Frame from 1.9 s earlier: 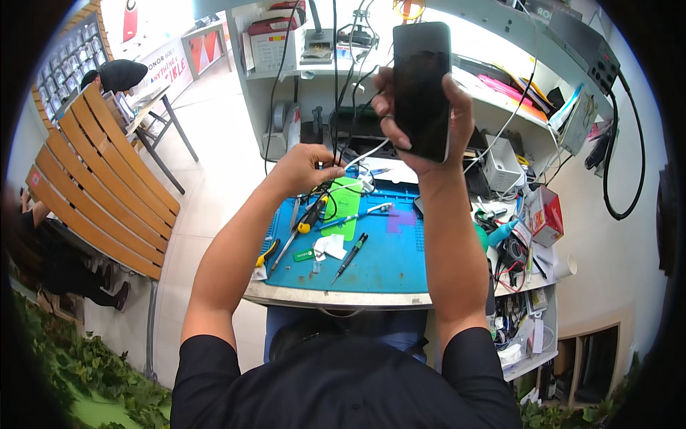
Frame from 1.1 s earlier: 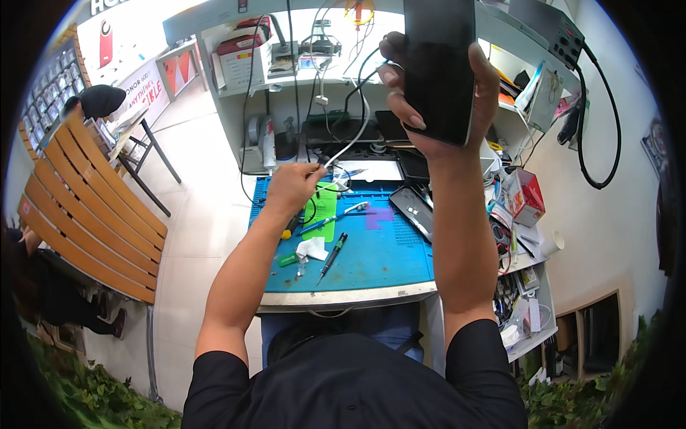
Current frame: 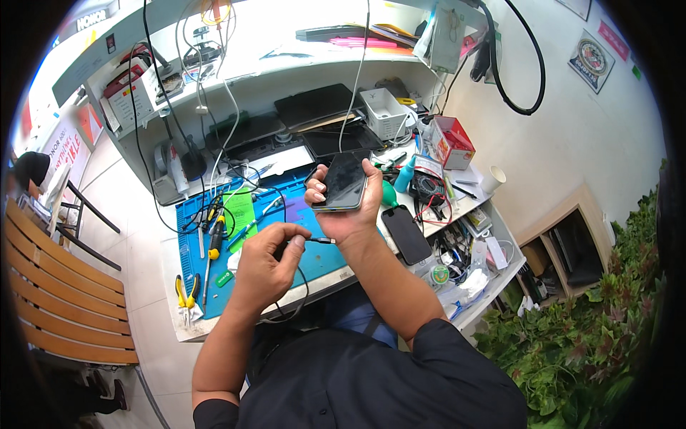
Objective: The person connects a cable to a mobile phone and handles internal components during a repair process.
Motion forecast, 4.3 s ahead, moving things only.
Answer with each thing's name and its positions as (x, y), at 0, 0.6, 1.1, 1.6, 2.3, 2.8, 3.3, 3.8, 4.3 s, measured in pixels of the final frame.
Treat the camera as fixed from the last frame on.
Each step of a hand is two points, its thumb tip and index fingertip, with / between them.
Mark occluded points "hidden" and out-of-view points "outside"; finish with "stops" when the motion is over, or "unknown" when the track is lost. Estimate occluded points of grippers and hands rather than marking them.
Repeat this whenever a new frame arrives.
smartphone with exposed back and orange battery: (343, 182) (340, 187) (351, 188) (310, 169) (302, 185) (284, 199) (289, 200) (276, 202) (258, 209)
black charging cable: (302, 279) (308, 278) (313, 277) (292, 265) (292, 271) (288, 277) (293, 282) (291, 278) (284, 285)
left hand: (305, 240)/(307, 238) (308, 221)/(304, 221) (304, 228)/(298, 226) (259, 226)/(256, 224) unknown
right hand: (369, 158)/(329, 167) (366, 167)/(328, 173) (377, 181)/(343, 161) (351, 153)/(288, 148) (334, 165)/(276, 171) (314, 178)/(264, 185) (321, 178)/(268, 186) (287, 196)/(268, 200) (267, 225)/(261, 218)

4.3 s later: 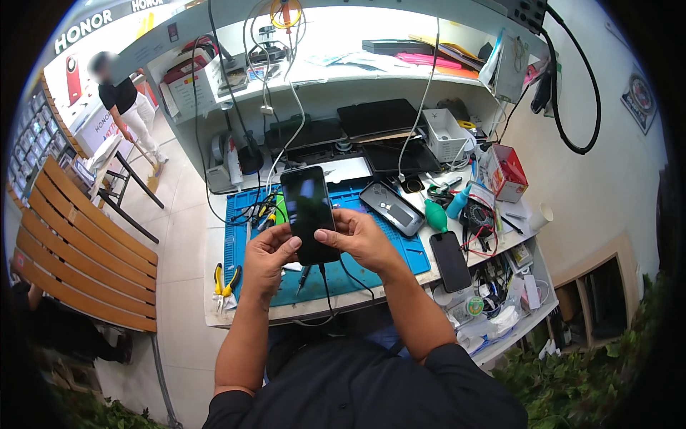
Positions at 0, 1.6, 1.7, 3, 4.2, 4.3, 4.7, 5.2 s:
smartphone with exposed back and orange battery: (311, 214) (328, 249) (330, 250) (328, 228) (327, 235) (326, 236) (324, 246) (326, 246)
black charging cable: (328, 295) (389, 277) (389, 282) (348, 303) (347, 306) (348, 305) (335, 315) (340, 310)
left hand: (298, 239)/(296, 225) (314, 253)/(317, 243) (315, 254)/(318, 244) (311, 249)/(315, 244) (298, 221)/(305, 217) (298, 225)/(304, 219) (295, 226)/(300, 220) (294, 227)/(298, 223)
right hand: (318, 232)/(313, 223) (341, 237)/(339, 231) (342, 230)/(338, 231) (327, 232)/(330, 215) (338, 224)/(324, 224) (338, 224)/(323, 225) (341, 212)/(325, 223) (345, 214)/(329, 227)

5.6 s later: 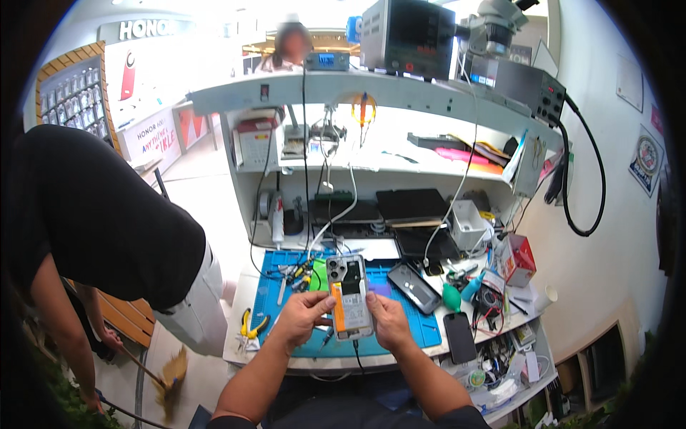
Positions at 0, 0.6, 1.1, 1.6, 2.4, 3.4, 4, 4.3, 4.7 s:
smartphone with exposed back and orange battery: (349, 297) (361, 280) (379, 267) (472, 245) (404, 304) (379, 334) stops
black charging cable: (359, 363) (352, 357) (364, 349) (389, 334) (336, 344) (288, 308) stops
black and green precision screwdriver: (327, 339) (327, 339) (327, 339) (327, 339) (327, 339) (327, 339) (353, 288) (379, 277) (380, 278)
left hand: (330, 296)/(337, 295) (343, 294)/(349, 293) (366, 373)/(369, 356) (345, 351)/(351, 345) (288, 352)/(291, 326) (340, 315)/(332, 304) (354, 293)/(352, 276) (374, 285)/(374, 248) (375, 283)/(370, 247)
right hand: (370, 297)/(353, 302) (362, 284)/(338, 287) (415, 267)/(358, 262) (514, 256)/(445, 226) (387, 313)/(397, 295) (385, 352)/(374, 351) (405, 346)/(414, 328) (404, 348)/(415, 328) (404, 352)/(416, 332)

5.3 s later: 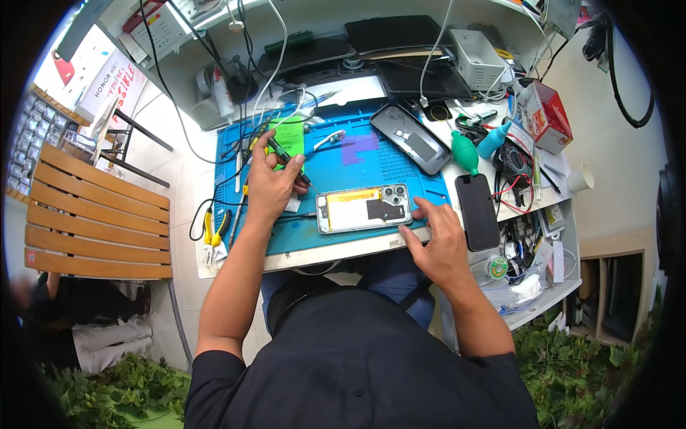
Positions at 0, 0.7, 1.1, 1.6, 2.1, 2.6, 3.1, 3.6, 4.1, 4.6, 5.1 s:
black and green precision screwdriver: (287, 161) (288, 163) (285, 162) (280, 171) (280, 182) (281, 180) (290, 193) (298, 193) (301, 187) (326, 133) (341, 129)
left hand: (301, 156)/(275, 133) (303, 157)/(277, 134) (302, 156)/(276, 132) (304, 173)/(265, 141) (307, 186)/(272, 154) (310, 187)/(277, 154) (313, 198)/(313, 182) (306, 198)/(322, 182) (312, 200)/(332, 157) (323, 143)/(301, 93) (340, 140)/(319, 90)
right hand: (406, 229)/(417, 199) (375, 238)/(385, 198) (341, 234)/(334, 188) (338, 223)/(331, 180) (350, 228)/(325, 214) (351, 228)/(326, 215) (348, 230)/(324, 213) (341, 234)/(325, 213) stops

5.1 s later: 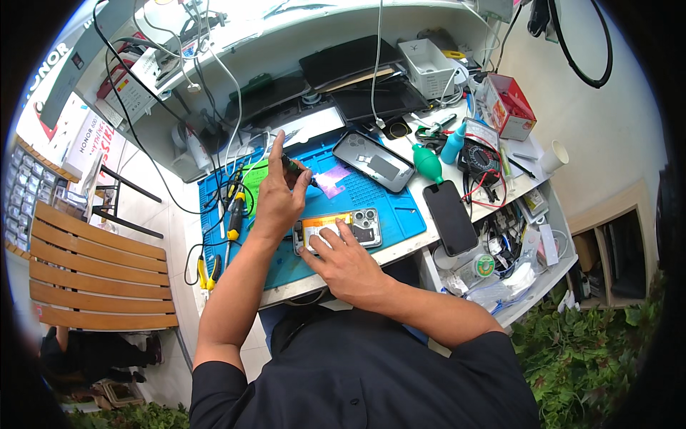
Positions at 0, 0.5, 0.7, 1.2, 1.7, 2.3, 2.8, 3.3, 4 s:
black and green precision screwdriver: (297, 171) (270, 192) (265, 202) (269, 204) (268, 204) (282, 235) (289, 230) (282, 227) (282, 177)
left hand: (308, 175)/(280, 132) (287, 190)/(256, 160) (284, 201)/(255, 172) (289, 206)/(261, 176) (287, 205)/(260, 176) (299, 240)/(289, 220) (292, 236)/(300, 221) (286, 235)/(303, 217) (292, 185)/(275, 133)

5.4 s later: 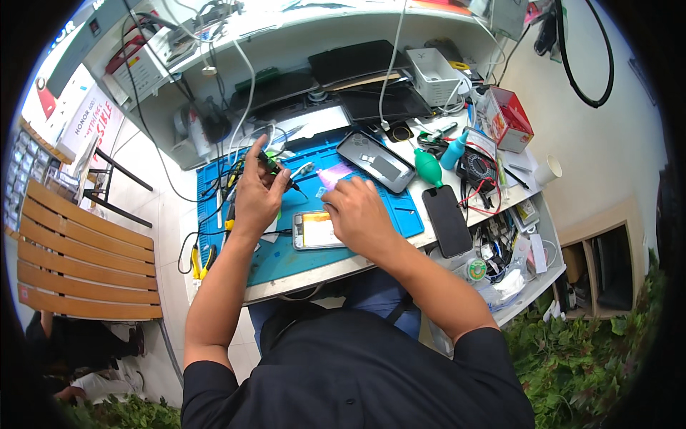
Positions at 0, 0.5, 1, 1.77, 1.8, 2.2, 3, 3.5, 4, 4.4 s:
black and green precision screwdriver: (279, 172) (271, 175) (277, 176) (274, 175) (274, 174) (271, 174) (272, 213) (275, 214) (287, 238) (291, 235)
left hand: (287, 171)/(266, 137) (282, 178)/(260, 141) (287, 180)/(266, 141) (281, 174)/(257, 140) (281, 174)/(257, 140) (278, 173)/(254, 140) (293, 222)/(260, 184) (295, 223)/(265, 186) (304, 247)/(295, 226) (288, 239)/(296, 225)
right hand: (326, 211)/(325, 203) (320, 190)/(317, 188) (332, 203)/(328, 200) (309, 209)/(310, 197) (308, 209)/(310, 198) (311, 205)/(313, 200) (329, 253)/(319, 247) (329, 257)/(319, 250) (331, 264)/(311, 249) (324, 276)/(307, 244)

